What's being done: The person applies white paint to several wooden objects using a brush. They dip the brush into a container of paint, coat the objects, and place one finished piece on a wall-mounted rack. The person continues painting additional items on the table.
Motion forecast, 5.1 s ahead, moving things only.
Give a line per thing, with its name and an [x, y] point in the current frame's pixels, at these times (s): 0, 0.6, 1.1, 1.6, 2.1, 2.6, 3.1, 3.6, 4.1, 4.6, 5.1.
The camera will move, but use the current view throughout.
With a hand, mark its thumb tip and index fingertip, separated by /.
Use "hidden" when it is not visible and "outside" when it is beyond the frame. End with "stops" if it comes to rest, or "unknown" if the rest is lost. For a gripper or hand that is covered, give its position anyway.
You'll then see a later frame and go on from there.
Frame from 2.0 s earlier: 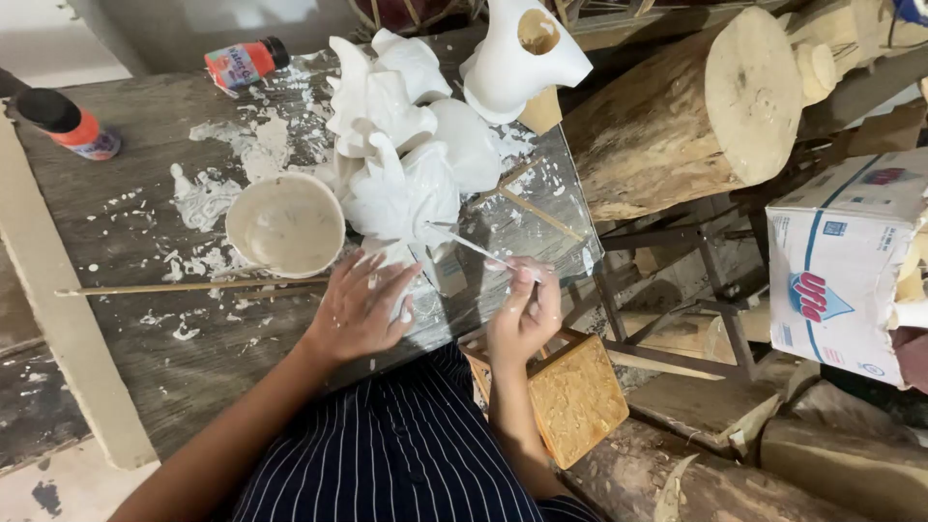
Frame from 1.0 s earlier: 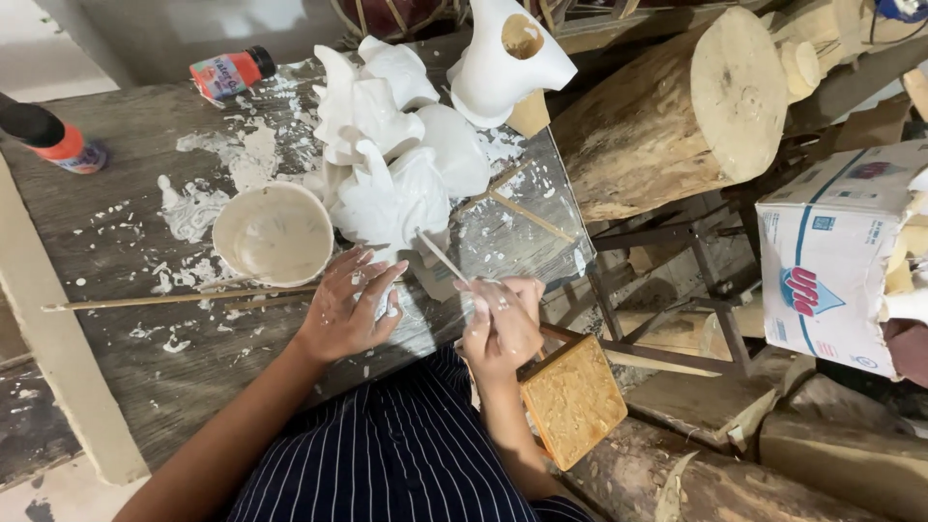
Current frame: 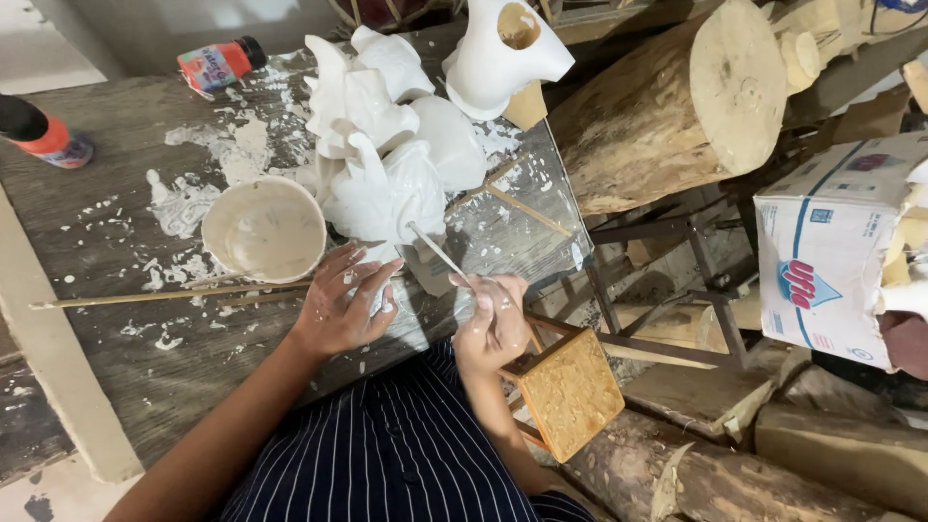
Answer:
right hand: [483, 296]/[467, 283] [497, 302]/[481, 290] [482, 294]/[470, 278] [489, 300]/[477, 285] [477, 294]/[464, 280] [461, 317]/[456, 294] [511, 298]/[488, 285] [515, 299]/[496, 289] [480, 289]/[466, 280] [452, 289]/[445, 277] [481, 282]/[471, 273]

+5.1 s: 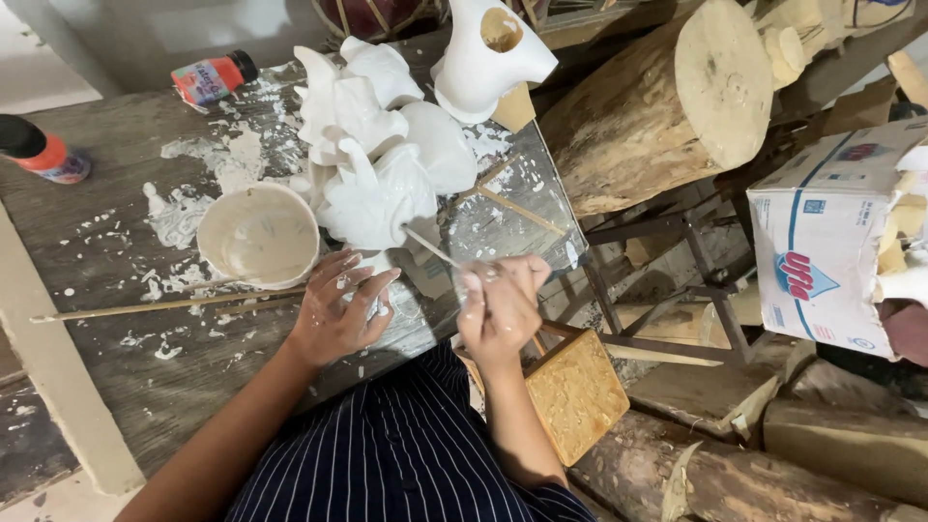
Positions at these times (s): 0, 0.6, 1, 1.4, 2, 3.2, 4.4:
thin white paintbrush: [438, 252] [427, 260] [437, 258] [436, 263] [435, 263] [448, 245] [428, 235]
right hand: [471, 281]/[462, 273] [446, 280]/[437, 278] [481, 293]/[467, 283] [458, 307]/[454, 295] [473, 306]/[462, 289] [484, 280]/[471, 274] [464, 274]/[459, 266]

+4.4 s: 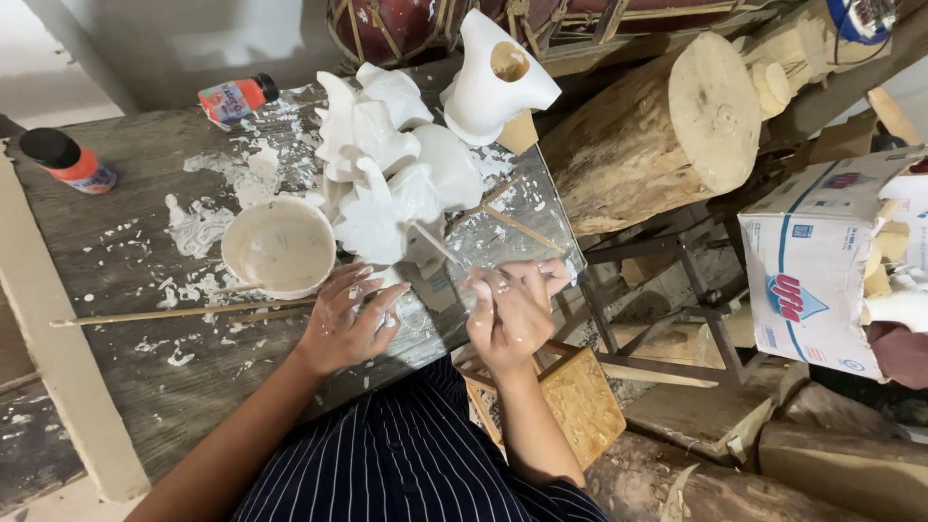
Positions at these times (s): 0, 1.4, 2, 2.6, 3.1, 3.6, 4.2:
thin white paintbrush: [442, 248] [471, 211] [468, 199] [468, 193] [508, 222] [421, 247] [316, 234]
left hand: [392, 300]/[407, 286] [391, 304]/[409, 289] [393, 299]/[412, 283] [394, 298]/[413, 284] [398, 310]/[410, 296] [411, 334]/[420, 324] [401, 318]/[418, 303]
right hand: [476, 286]/[470, 278] [486, 207]/[472, 216] [486, 196]/[472, 203] [483, 185]/[463, 188] [551, 225]/[530, 223] [477, 250]/[464, 253] [460, 203]/[433, 189]

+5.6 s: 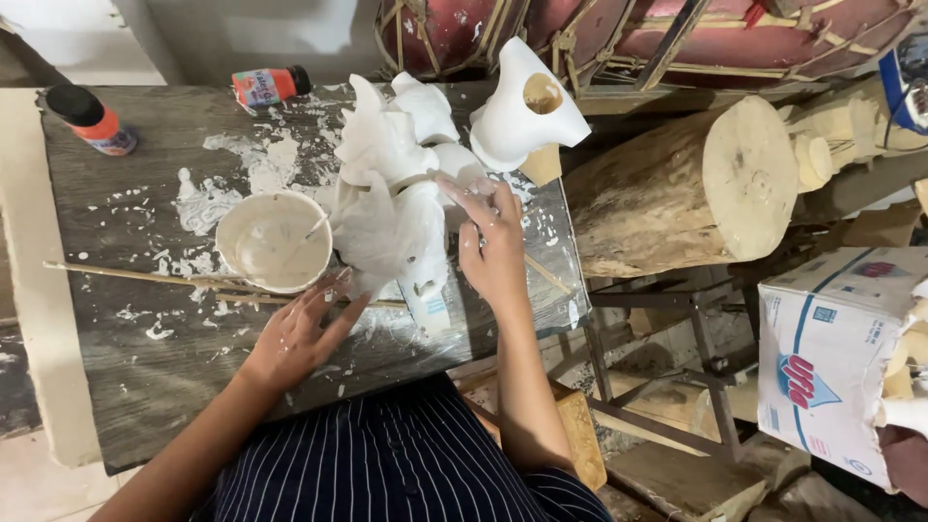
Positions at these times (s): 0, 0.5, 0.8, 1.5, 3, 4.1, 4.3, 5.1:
white carved wooden puppet head: [394, 235] [392, 236] [392, 237] [459, 252] [539, 243] stops
white wooden puppet torso: [523, 113] [523, 113] [523, 113] [523, 113] [523, 113] [523, 113] [519, 111] [536, 151]
left hand: [351, 308]/[379, 298] [357, 299]/[377, 292] [354, 304]/[380, 300] [386, 319]/[408, 312] [504, 251]/[513, 217] [465, 241]/[468, 226] [467, 252]/[470, 234] [537, 264]/[478, 112]
right hand: [473, 219]/[440, 182] [473, 219]/[438, 183] [470, 217]/[440, 183] [545, 248]/[522, 206] [605, 256]/[596, 226] [593, 157]/[606, 118] [530, 154]/[545, 108] [591, 194]/[594, 127]

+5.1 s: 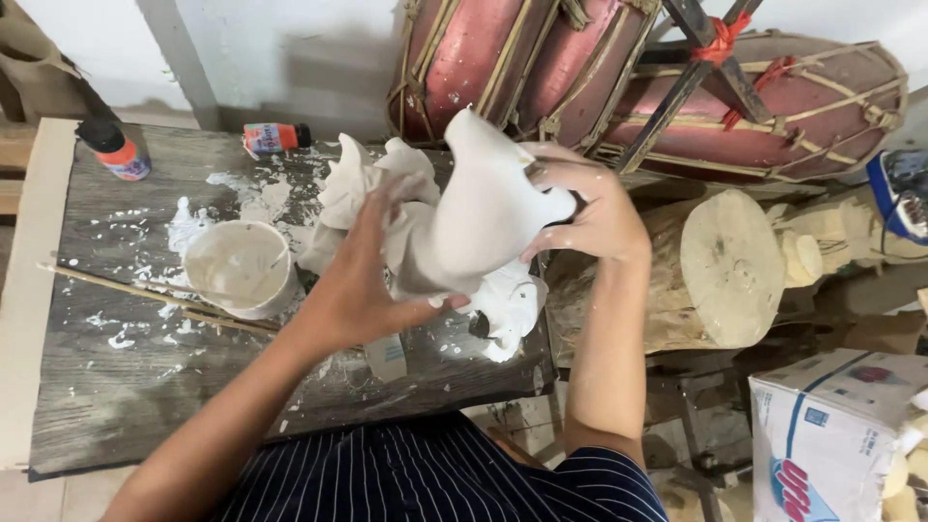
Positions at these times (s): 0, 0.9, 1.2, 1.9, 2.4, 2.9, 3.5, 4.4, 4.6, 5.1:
thin white paintbrush: hidden hidden hidden hidden [247, 240] [264, 246] [447, 240] [469, 231] [471, 304] [482, 224]
white wooden puppet torso: [483, 210] [312, 172] [220, 128] [151, 85] [132, 78] [106, 88] [217, 174] [381, 250] [384, 251] [385, 256]
left hand: [455, 308]/[403, 166] [278, 223]/[300, 142] [161, 165]/[176, 87] [74, 83]/[116, 36] [46, 71]/[90, 19] outside/[72, 26] [110, 148]/[177, 110] [328, 226]/[333, 207] [333, 220]/[333, 203] [355, 220]/[345, 195]
right hand: [524, 253]/[526, 193] [401, 183]/[399, 139] [300, 251]/[291, 206] [260, 264]/[261, 253] [254, 248]/[233, 234] [289, 249]/[279, 237] [506, 259]/[507, 248] [564, 244]/[576, 249] [563, 321]/[542, 319] [590, 241]/[566, 241]

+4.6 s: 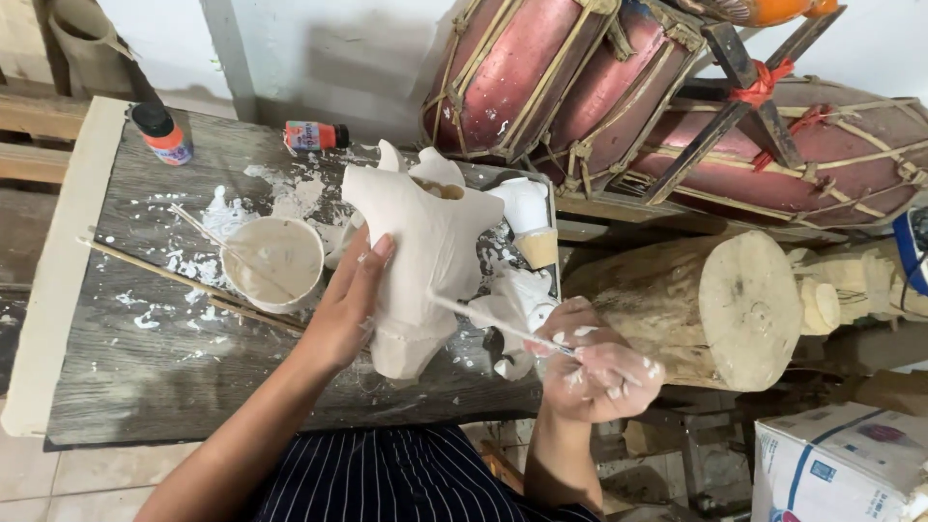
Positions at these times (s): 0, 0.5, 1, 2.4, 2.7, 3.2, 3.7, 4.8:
thin white paintbrush: [508, 328] [526, 250] [523, 249] [503, 185] [454, 282] [510, 238] [504, 208] [296, 252]
white wooden puppet torso: [422, 264] [424, 271] [418, 262] [379, 223] [365, 216] [398, 235] [403, 235] [439, 303]
left hand: [388, 235]/[380, 213] [411, 238]/[393, 207] [408, 230]/[385, 201] [350, 208]/[355, 179] [341, 190]/[345, 166] [394, 209]/[389, 180] [388, 202]/[378, 169] [426, 268]/[434, 247]
right hand: [600, 356]/[578, 351] [635, 280]/[609, 277] [624, 250]/[593, 249] [603, 187]/[577, 182] [558, 333]/[538, 316] [609, 289]/[588, 277] [606, 225]/[575, 215] [316, 253]/[315, 246]

